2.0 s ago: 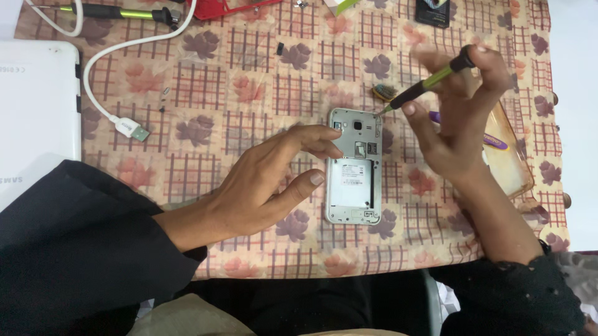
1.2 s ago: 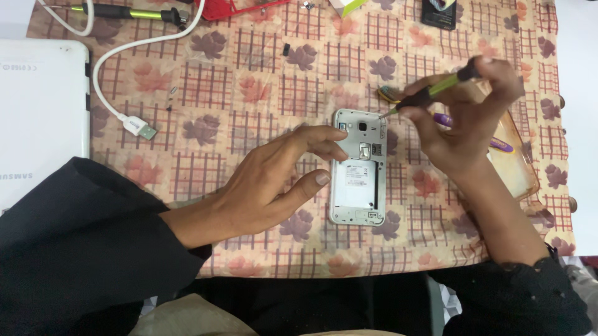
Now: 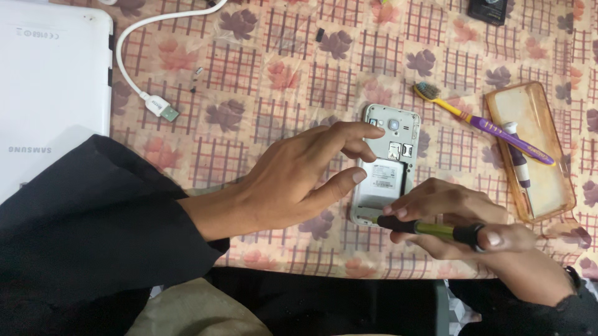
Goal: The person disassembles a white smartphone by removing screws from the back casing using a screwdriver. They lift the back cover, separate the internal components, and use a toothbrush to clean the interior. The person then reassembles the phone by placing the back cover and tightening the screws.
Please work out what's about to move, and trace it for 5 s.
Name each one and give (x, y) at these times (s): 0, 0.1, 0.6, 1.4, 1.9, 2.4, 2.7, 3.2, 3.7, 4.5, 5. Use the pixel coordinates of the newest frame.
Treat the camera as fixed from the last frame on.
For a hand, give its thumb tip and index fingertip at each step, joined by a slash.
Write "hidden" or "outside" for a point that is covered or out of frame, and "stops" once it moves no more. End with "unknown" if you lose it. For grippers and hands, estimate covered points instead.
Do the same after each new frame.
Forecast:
green and black screwdriver: (428, 229) (427, 232) (428, 226) (428, 234) (425, 225) (430, 226) (430, 232) (429, 232) (430, 235) (423, 235) (450, 234)
left hand: (360, 174)/(372, 134) (359, 174)/(372, 133) (357, 177)/(369, 137) (359, 179)/(371, 140) (360, 180)/(371, 142) (360, 181)/(370, 142) (361, 181)/(371, 144) (362, 180)/(372, 145) (361, 181)/(372, 146) (355, 183)/(369, 147) (358, 209)/(363, 195)
right hand: (467, 229)/(413, 219) (467, 235)/(412, 223) (412, 245)/(466, 221) (413, 241)/(484, 231) (409, 239)/(478, 221) (415, 243)/(486, 228) (416, 243)/(480, 232) (410, 244)/(481, 233) (407, 248)/(443, 228) (452, 248)/(402, 227) (431, 248)/(429, 224)

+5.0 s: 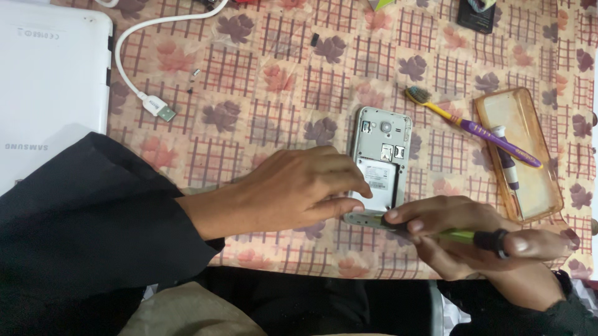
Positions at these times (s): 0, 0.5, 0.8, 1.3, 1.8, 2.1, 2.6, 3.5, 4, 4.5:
green and black screwdriver: (443, 232) (424, 239) (428, 242) (421, 245) (425, 240) (427, 241) (454, 250) (433, 246) (427, 255) (425, 250)
left hand: (355, 208)/(360, 195) (357, 203)/(359, 189) (354, 203)/(360, 192) (353, 201)/(360, 191) (352, 200)/(360, 191) (353, 204)/(360, 195) (350, 220)/(349, 204) (326, 165)/(332, 157) (328, 168)/(337, 158) (334, 178)/(341, 165)
right hand: (425, 246)/(423, 223) (408, 250)/(405, 229) (407, 251)/(408, 235) (419, 261)/(419, 246) (434, 259)/(410, 234) (473, 251)/(405, 235) (496, 265)/(433, 239) (411, 254)/(437, 243) (441, 275)/(424, 245) (414, 268)/(462, 265)

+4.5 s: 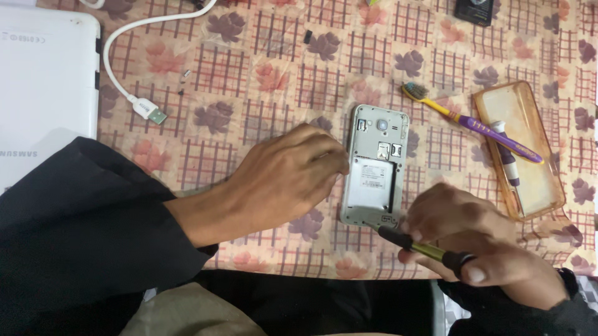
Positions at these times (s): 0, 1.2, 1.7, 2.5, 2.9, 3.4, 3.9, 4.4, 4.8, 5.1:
green and black screwdriver: (423, 248) (419, 243) (419, 244) (425, 243) (424, 235) (426, 246) (422, 240) (426, 251) (437, 255) (426, 254)
left hand: (331, 176)/(338, 162) (333, 185)/(339, 172) (334, 195)/(345, 180) (336, 204)/(346, 189) (337, 205)/(347, 190) (340, 206)/(347, 191) (338, 204)/(345, 190) (340, 206)/(347, 191) (341, 211)/(346, 197) (341, 212)/(346, 197)
right hand: (413, 266)/(460, 263) (408, 255)/(459, 252) (406, 261)/(459, 258) (413, 259)/(458, 248) (398, 253)/(455, 237) (406, 255)/(455, 256) (435, 266)/(426, 228) (405, 259)/(456, 259) (438, 281)/(477, 271) (410, 266)/(458, 272)

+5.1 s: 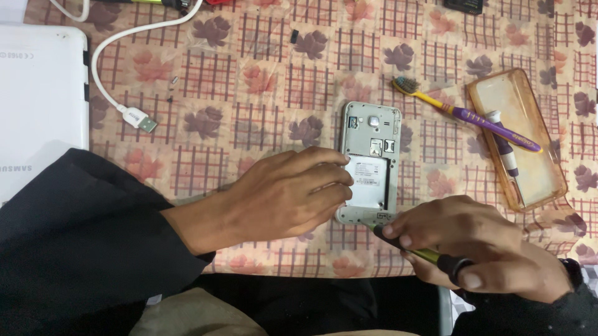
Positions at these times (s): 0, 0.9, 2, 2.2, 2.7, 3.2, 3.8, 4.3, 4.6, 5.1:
green and black screwdriver: (421, 251) (445, 257) (444, 238) (437, 238) (434, 243) (427, 244) (431, 239) (424, 250) (423, 250) (434, 250)
left hand: (338, 211)/(342, 196) (342, 227)/(341, 212) (306, 171)/(317, 157) (303, 172)/(315, 158) (307, 174)/(314, 158) (311, 175)/(314, 157) (318, 183)/(329, 164) stops
right hand: (407, 264)/(452, 270) (506, 281)/(447, 242) (434, 239)/(468, 232) (432, 244)/(482, 237) (420, 254)/(469, 249) (416, 251)/(450, 252) (432, 258)/(466, 250) (425, 272)/(462, 263) (421, 272)/(460, 262) (458, 269)/(458, 267)

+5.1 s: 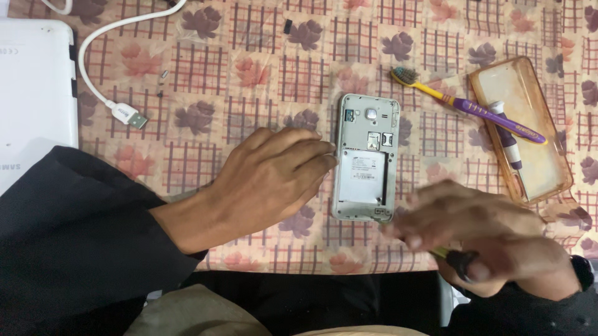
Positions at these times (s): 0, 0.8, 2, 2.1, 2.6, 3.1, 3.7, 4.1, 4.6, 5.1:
green and black screwdriver: (433, 249) (424, 240) (442, 249) (437, 249) (432, 247) (431, 245) (424, 245) (434, 246) (433, 248) (435, 234)
left hand: (318, 175)/(325, 159) (320, 177)/(327, 159) (326, 186)/(331, 167) stops
right hand: (458, 269)/(457, 269) (414, 253)/(441, 250) (487, 270)/(418, 250) (481, 272)/(414, 249) (475, 272)/(412, 248) (441, 277)/(413, 237) (471, 276)/(401, 243) (481, 274)/(406, 247) (478, 275)/(407, 248) (468, 249)/(431, 236)

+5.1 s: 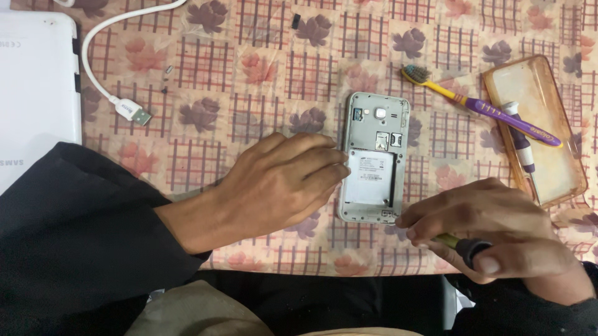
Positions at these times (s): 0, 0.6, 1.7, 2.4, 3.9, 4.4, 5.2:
green and black screwdriver: (443, 239) (454, 246) (428, 210) (427, 246) (439, 228) (435, 242) (429, 248)
left hand: (332, 183)/(339, 167) (330, 182)/(337, 170) (261, 204)/(268, 171) (370, 219)/(412, 147) (372, 212)/(401, 163) (374, 214)/(404, 161) (377, 214)/(408, 156)
right hand: (477, 255)/(438, 241) (486, 275)/(488, 260) (441, 229)/(460, 215) (431, 253)/(451, 251) (433, 255)/(459, 231) (470, 253)/(413, 234) (467, 266)/(423, 241)

